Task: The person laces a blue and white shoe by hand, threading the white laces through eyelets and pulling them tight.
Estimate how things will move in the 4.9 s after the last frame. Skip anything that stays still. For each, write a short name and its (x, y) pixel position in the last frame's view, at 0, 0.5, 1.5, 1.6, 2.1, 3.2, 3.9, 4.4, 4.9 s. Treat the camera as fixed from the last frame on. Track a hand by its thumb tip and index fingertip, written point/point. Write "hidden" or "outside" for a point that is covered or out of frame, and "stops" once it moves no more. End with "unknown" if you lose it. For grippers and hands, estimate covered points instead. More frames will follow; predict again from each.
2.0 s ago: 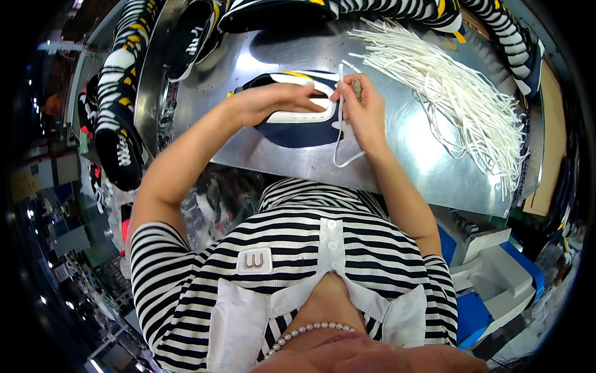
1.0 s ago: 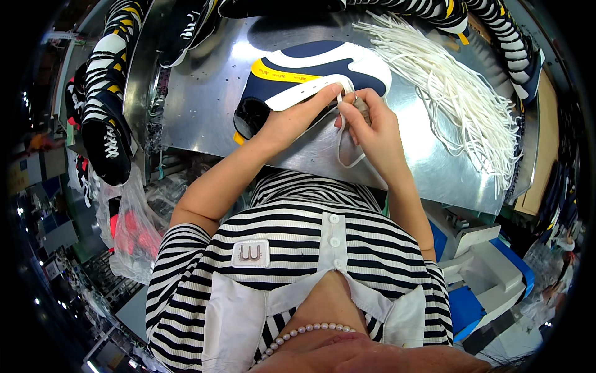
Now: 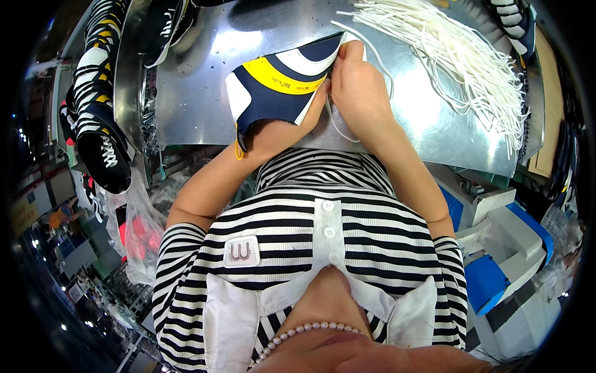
navy, white and yellow shoe upper: (289, 84) (299, 55) (275, 9) (310, 24) (316, 57) (314, 56) (306, 52) (304, 54) (308, 62)
white shoelace: (333, 121) (341, 123) (360, 72) (361, 91) (351, 65) (343, 56) (329, 127) (329, 121) (338, 107)
small lacing awl: (379, 57) (391, 52) (403, 175) (409, 170) (372, 37) hidden hidden (388, 59) (381, 61)
left hand: (327, 90)/(325, 68) (311, 53)/(314, 65) (282, 8)/outside (303, 35)/(297, 18) (334, 69)/(323, 61) (331, 77)/(337, 63) (307, 92)/(322, 75) (332, 73)/(327, 76) (323, 60)/(324, 60)
right hand: (332, 62)/(341, 59) (358, 55)/(371, 42) (387, 176)/(389, 171) (392, 168)/(392, 165) (348, 37)/(347, 34) (345, 74)/(353, 71) (379, 47)/(378, 43) (359, 64)/(375, 42) (359, 61)/(364, 55)

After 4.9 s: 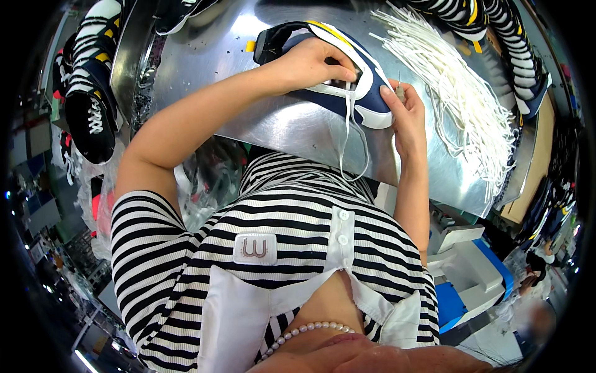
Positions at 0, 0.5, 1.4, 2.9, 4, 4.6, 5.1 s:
navy, white and yellow shoe upper: (331, 75) (357, 93) (358, 81) (348, 82) (359, 95) (348, 88) (349, 88)
white shoelace: (348, 126) (249, 50) (399, 111) (370, 114) (369, 90) (373, 87) (376, 87)
small lacing awl: (399, 94) (431, 118) (451, 109) hidden hidden hidden hidden
left hand: (348, 77)/(347, 77) (121, 37)/(119, 37) (349, 83)/(343, 73) (364, 94)/(364, 86) (357, 89)/(352, 95) (368, 76)/(359, 66) (371, 76)/(364, 70)
right hand: (380, 89)/(384, 83) (411, 107)/(418, 101) (428, 104)/(420, 98) (383, 102)/(390, 95) (389, 68)/(387, 65) (394, 70)/(388, 61) (396, 70)/(392, 61)

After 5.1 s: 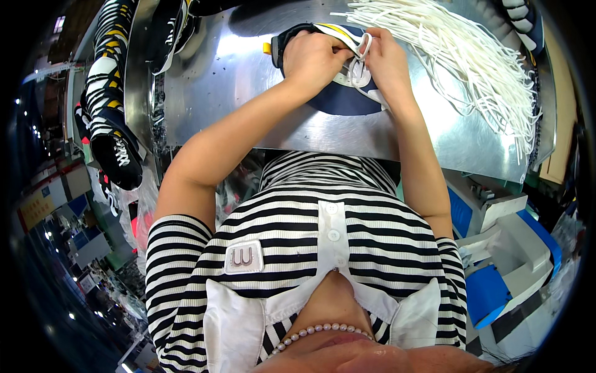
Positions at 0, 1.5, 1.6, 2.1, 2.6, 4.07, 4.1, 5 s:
navy, white and yellow shoe upper: (333, 73) (334, 66) (334, 65) (330, 60) (329, 71) (323, 85) (322, 86) (327, 82)
white shoelace: (359, 63) (357, 64) (357, 63) (350, 62) (340, 85) (353, 100) (352, 101) (357, 92)
small lacing awl: hidden (359, 94) (360, 92) (350, 84) hidden (358, 60) (359, 61) (357, 70)
left hand: (348, 54)/(342, 51) (339, 81)/(329, 67) (339, 81)/(329, 68) (340, 87)/(337, 75) (331, 100)/(333, 91) (336, 76)/(326, 56) (336, 76)/(326, 57) (333, 81)/(332, 53)
right hand: (374, 40)/(369, 33) (363, 99)/(365, 86) (363, 97)/(366, 84) (352, 86)/(360, 75) (346, 80)/(345, 73) (340, 65)/(341, 62) (341, 66)/(342, 61) (355, 71)/(360, 65)

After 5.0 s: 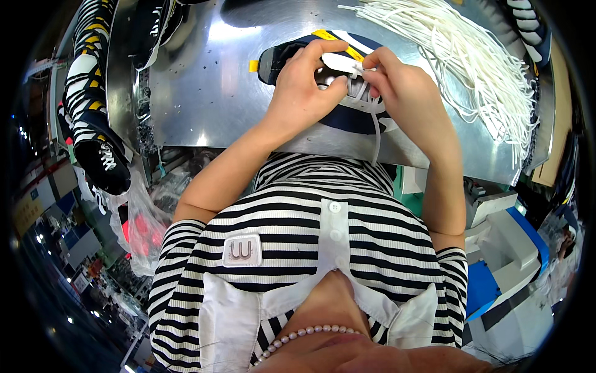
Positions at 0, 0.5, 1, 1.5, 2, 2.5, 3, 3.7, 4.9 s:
navy, white and yellow shoe upper: (333, 82) (339, 83) (339, 78) (339, 76) (346, 69) (353, 42) (344, 64) (341, 64) (335, 62)
white shoelace: (365, 95) (372, 98) (348, 85) (370, 85) (375, 81) (385, 65) (381, 86) (383, 65) (367, 88)
small lacing awl: (367, 72) (376, 81) (389, 75) (400, 71) (391, 108) (402, 87) (398, 102) hidden (461, 111)
left hand: (339, 80)/(339, 50) (350, 76)/(341, 52) (336, 81)/(343, 53) (330, 66)/(341, 47) (353, 90)/(356, 73) (367, 84)/(369, 68) (352, 80)/(355, 64) (360, 86)/(349, 70) (338, 96)/(340, 92)
right hand: (366, 73)/(370, 66) (380, 86)/(387, 84) (347, 71)/(358, 64) (389, 69)/(396, 64) (376, 116)/(381, 113) (378, 81)/(377, 84) (369, 103)/(368, 93) (385, 77)/(395, 68) (427, 105)/(428, 87)

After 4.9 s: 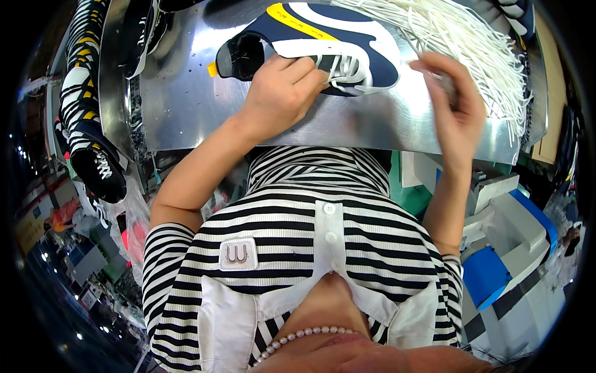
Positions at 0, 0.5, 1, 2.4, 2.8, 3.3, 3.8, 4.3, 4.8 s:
navy, white and yellow shoe upper: (312, 51) (302, 64) (316, 69) (298, 70) (298, 69) (299, 66) (309, 64) (310, 65) (308, 70)
white shoelace: (346, 73) (323, 88) (372, 60) (326, 74) (324, 74) (326, 72) (336, 68) (334, 65) (321, 66)
small lacing awl: (443, 82) (334, 58) hidden (339, 58) hidden hidden hidden (372, 57) (349, 67)
left hand: (319, 84)/(319, 79) (311, 86)/(313, 79) (321, 91)/(328, 77) (315, 62)/(299, 34) (311, 62)/(299, 35) (307, 61)/(306, 35) (321, 57)/(313, 24) (321, 62)/(324, 35) (314, 45)/(317, 31)
right hand: (407, 81)/(405, 62) (329, 67)/(327, 56) (498, 2)/outside (340, 64)/(342, 60) (337, 63)/(337, 50) (336, 58)/(337, 42) (352, 42)/(350, 35) (338, 50)/(338, 44) (329, 74)/(321, 59)

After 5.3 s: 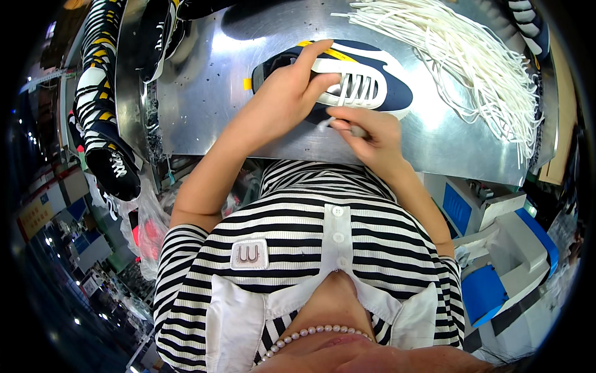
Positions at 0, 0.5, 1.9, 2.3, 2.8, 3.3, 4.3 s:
navy, white and yellow shoe upper: (335, 82) (328, 85) (331, 91) (331, 87) (319, 85) (309, 88) (220, 110)
white shoelace: (354, 89) (350, 89) (358, 93) (355, 83) (341, 85) (327, 90) (250, 119)
small lacing awl: (357, 131) (376, 107) (391, 75) (368, 101) (356, 105) (353, 110) (349, 60)
left hand: (329, 76)/(328, 48) (325, 102)/(321, 88) (334, 121)/(333, 108) (325, 110)/(314, 99) (291, 132)/(278, 107) (284, 102)/(297, 88) (200, 102)/(205, 80)
right hand: (338, 127)/(336, 115) (346, 102)/(349, 103) (377, 74)/(383, 63) (357, 104)/(356, 95) (349, 105)/(348, 98) (339, 109)/(341, 103) (335, 65)/(322, 49)

